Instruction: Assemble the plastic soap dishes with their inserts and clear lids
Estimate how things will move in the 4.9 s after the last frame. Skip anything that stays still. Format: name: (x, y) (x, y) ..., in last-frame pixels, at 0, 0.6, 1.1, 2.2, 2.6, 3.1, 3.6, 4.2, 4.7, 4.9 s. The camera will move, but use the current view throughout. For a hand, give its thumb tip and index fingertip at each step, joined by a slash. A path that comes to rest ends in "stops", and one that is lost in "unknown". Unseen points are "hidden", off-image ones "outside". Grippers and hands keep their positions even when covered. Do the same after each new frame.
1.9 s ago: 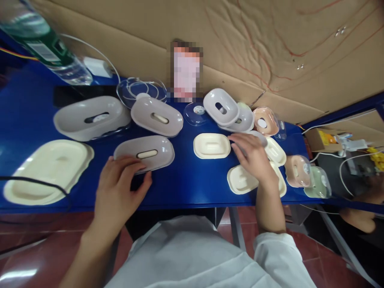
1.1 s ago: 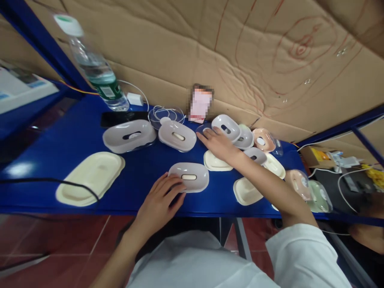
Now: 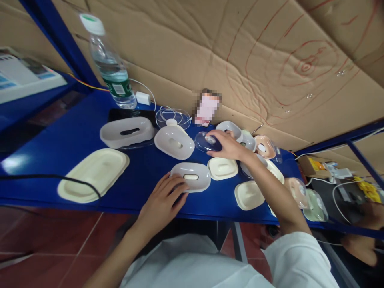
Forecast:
gray soap dish with cream base: (191, 177) (190, 183) (193, 180) (195, 182) (194, 191) (166, 187) (171, 190) (159, 178) stops
clear lid with sticker: (207, 142) (190, 178) (193, 177) (195, 179) (195, 190) (168, 184) (171, 187) (158, 176) stops
gray slotted insert: (175, 142) (175, 142) (175, 142) (175, 142) (175, 142) (175, 142) (175, 142) (196, 151) (241, 175) (226, 181)
cream soap dish base: (223, 168) (223, 168) (223, 168) (223, 168) (223, 168) (223, 168) (223, 168) (223, 168) (221, 170) (214, 193)
left hand: (183, 193)/(190, 188) (183, 194)/(187, 181) (185, 192)/(187, 180) (185, 195)/(190, 181) (184, 207)/(190, 193) (168, 205)/(164, 186) (168, 204)/(168, 186) (158, 197)/(156, 176) (220, 201)/(222, 188) (201, 204)/(204, 200)
right hand: (209, 154)/(206, 139) (190, 199)/(186, 174) (205, 194)/(198, 177) (210, 185)/(206, 169) (232, 208)/(229, 194) (234, 206)/(231, 196) (223, 204)/(216, 197) (208, 167)/(201, 159) (247, 194)/(245, 183) (236, 200)/(231, 188)

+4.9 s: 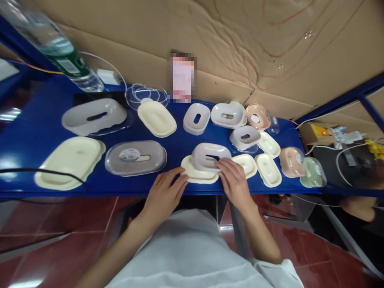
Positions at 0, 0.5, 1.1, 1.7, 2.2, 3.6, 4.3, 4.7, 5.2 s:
gray slotted insert: (212, 157) (198, 169) (198, 168) (197, 167) (196, 167) (192, 165) (216, 144) (213, 139) (213, 139)
clear lid with sticker: (247, 149) (247, 149) (247, 149) (240, 145) (233, 146) (192, 162) (217, 142) (214, 137) (214, 137)
gray slotted insert: (245, 137) (245, 137) (245, 135) (246, 128) (243, 128) (242, 128) (242, 128) (243, 129) (221, 177)
cream soap dish base: (245, 166) (245, 166) (245, 166) (245, 166) (245, 166) (245, 166) (233, 169) (209, 175) (192, 172)
left hand: (185, 181)/(189, 177) (184, 182)/(191, 175) (185, 182)/(191, 174) (184, 181)/(191, 174) (184, 180)/(191, 172) (188, 179)/(191, 159) (213, 163)/(211, 140) (196, 194)/(202, 186) (181, 188)/(185, 181)
right hand: (221, 174)/(215, 163) (217, 181)/(211, 171) (246, 154)/(240, 144) (241, 151)/(240, 137) (231, 153)/(230, 134) (192, 183)/(190, 156) (230, 194)/(229, 177) (248, 139)/(258, 121) (231, 184)/(223, 183)

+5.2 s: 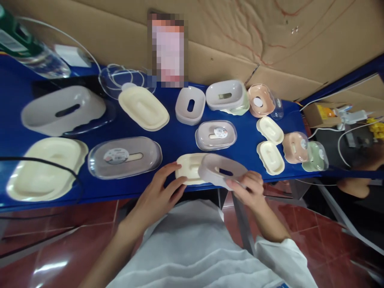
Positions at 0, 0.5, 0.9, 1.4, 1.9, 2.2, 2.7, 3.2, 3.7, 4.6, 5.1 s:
gray slotted insert: (223, 171) (201, 158) (194, 157) (192, 155) (192, 158) (189, 158) (192, 161) (191, 162) (191, 161) (201, 169) (204, 169)
cream soap dish base: (192, 168) (178, 160) (192, 159) (192, 157) (192, 159) (191, 158) (192, 161) (191, 162) (192, 161) hidden hidden
clear lid with sticker: (127, 82) (127, 82) (127, 82) (127, 82) (127, 82) (127, 82) (127, 82) (124, 82) (104, 61) (203, 169) (206, 171)
cream soap dish base: (143, 108) (143, 108) (143, 108) (143, 108) (143, 108) (143, 108) (143, 109) (156, 113) stops
left hand: (181, 185)/(186, 178) (183, 176)/(179, 158) (186, 177)/(180, 162) (184, 177)/(179, 161) (183, 177)/(182, 167) (183, 176)/(182, 167) (182, 179)/(183, 170) (182, 179)/(182, 170) (182, 179)/(182, 170) (189, 184)/(188, 168) (194, 185)/(194, 165)
right hand: (234, 178)/(227, 178) (208, 175)/(197, 171) (200, 174)/(192, 171) (201, 170)/(192, 168) (199, 173)/(190, 169) (190, 156)/(183, 145) (142, 130)/(148, 119) (102, 94)/(99, 75) (100, 57)/(82, 53) (216, 176)/(222, 154) (214, 186)/(217, 173)

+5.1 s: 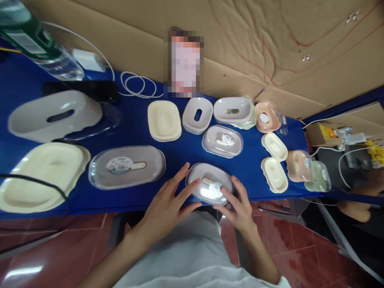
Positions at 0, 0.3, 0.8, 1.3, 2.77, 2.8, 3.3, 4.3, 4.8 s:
gray soap dish with cream base: (127, 168) (127, 168) (127, 168) (127, 168) (127, 168) (127, 168) (174, 163) (106, 161) (106, 161)
clear lid with sticker: (124, 165) (124, 165) (124, 165) (124, 165) (124, 165) (124, 165) (172, 160) (101, 156) (101, 156)
gray slotted insert: (209, 183) (210, 180) (208, 177) (210, 178) (250, 157) stops
clear lid with sticker: (211, 186) (212, 182) (210, 179) (211, 180) (253, 157) stops
cream soap dish base: (164, 121) (164, 121) (164, 121) (164, 121) (164, 121) (164, 121) (164, 121) (174, 140) (201, 161)
cream soap dish base: (44, 177) (44, 177) (44, 177) (44, 177) (39, 173) (45, 171) (112, 172) (180, 189) (168, 183)
left hand: (197, 200)/(200, 180) (199, 195)/(201, 176) (196, 191)/(197, 175) (196, 193)/(197, 178) (111, 182)/(85, 162) (112, 182)/(90, 163) (127, 192)/(133, 181) (174, 212)/(190, 205) (171, 201)/(174, 197)
right hand: (217, 202)/(223, 190) (219, 199)/(222, 184) (217, 195)/(218, 182) (218, 195)/(218, 186) (209, 190)/(197, 182) (208, 190)/(196, 183) (189, 191)/(170, 185) (191, 161)/(181, 152) (214, 183)/(208, 177)

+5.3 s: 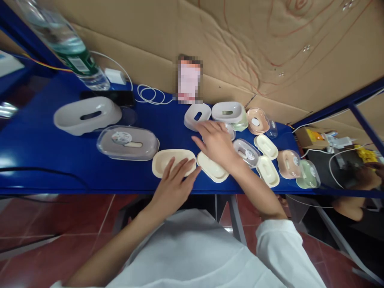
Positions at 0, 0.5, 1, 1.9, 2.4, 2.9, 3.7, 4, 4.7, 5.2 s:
cream soap dish base: (212, 166) (210, 182) (215, 179) (213, 175) (213, 175) (214, 176) hidden hidden hidden hidden
gray slotted insert: (198, 116) (202, 140) (213, 178) (212, 175) (212, 174) (213, 174) (212, 174) (211, 173) (184, 143) (176, 135)
clear lid with sticker: (272, 128) (272, 128) (272, 128) (272, 128) (273, 128) (291, 125) (214, 171) (212, 171) (185, 140) (176, 132)
cream soap dish base: (174, 163) (171, 165) (171, 165) (171, 165) (171, 165) (171, 165) (171, 165) (171, 165) (173, 180) (190, 179)
left hand: (188, 179)/(199, 169) (196, 194)/(205, 192) (198, 188)/(205, 182) (200, 185)/(207, 183) (201, 186)/(207, 184) (202, 188)/(207, 183) (202, 187)/(206, 175) (202, 186)/(205, 174) (172, 201)/(182, 195) (182, 192)/(188, 189)
right hand: (195, 139)/(194, 131) (208, 161)/(202, 151) (221, 202)/(222, 190) (221, 197)/(219, 187) (268, 127)/(273, 128) (299, 129)/(294, 124) (220, 192)/(219, 180) (217, 189)/(214, 178) (194, 164)/(194, 143) (228, 183)/(225, 169)

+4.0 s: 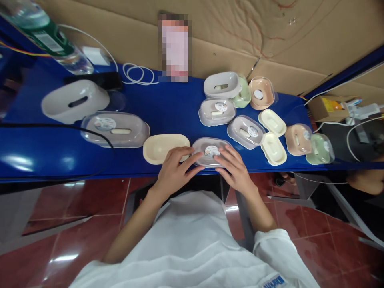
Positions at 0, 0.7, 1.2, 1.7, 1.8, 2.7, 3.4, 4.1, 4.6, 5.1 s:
gray slotted insert: (211, 154) (179, 124) (169, 116) stops
clear lid with sticker: (211, 151) (179, 120) (168, 113) stops
cream soap dish base: (166, 149) (172, 162) (189, 160) (191, 149) (191, 149) (197, 147) (196, 147) (197, 147) (197, 147) (192, 151)
peach slotted insert: (262, 93) (262, 93) (262, 93) (262, 93) (262, 93) (262, 93) (262, 93) (262, 93) (260, 93) (225, 130)
clear lid with sticker: (259, 94) (259, 94) (259, 94) (259, 94) (259, 94) (259, 88) (263, 88) (283, 96) (255, 84) (255, 84)
left hand: (202, 166)/(202, 154) (174, 182)/(182, 176) (181, 173)/(187, 170) (184, 162)/(189, 160) (184, 163)/(190, 161) (189, 158)/(191, 151) (190, 161)/(192, 153) (191, 160)/(192, 154) (191, 159)/(192, 153) (190, 165)/(191, 153)
right hand: (218, 169)/(213, 157) (190, 144)/(187, 121) (229, 161)/(225, 147) (266, 110)/(264, 102) (270, 116)/(268, 110) (253, 103)/(250, 93) (265, 97)/(262, 101) (282, 110)/(283, 111) (262, 105)/(260, 105) unknown

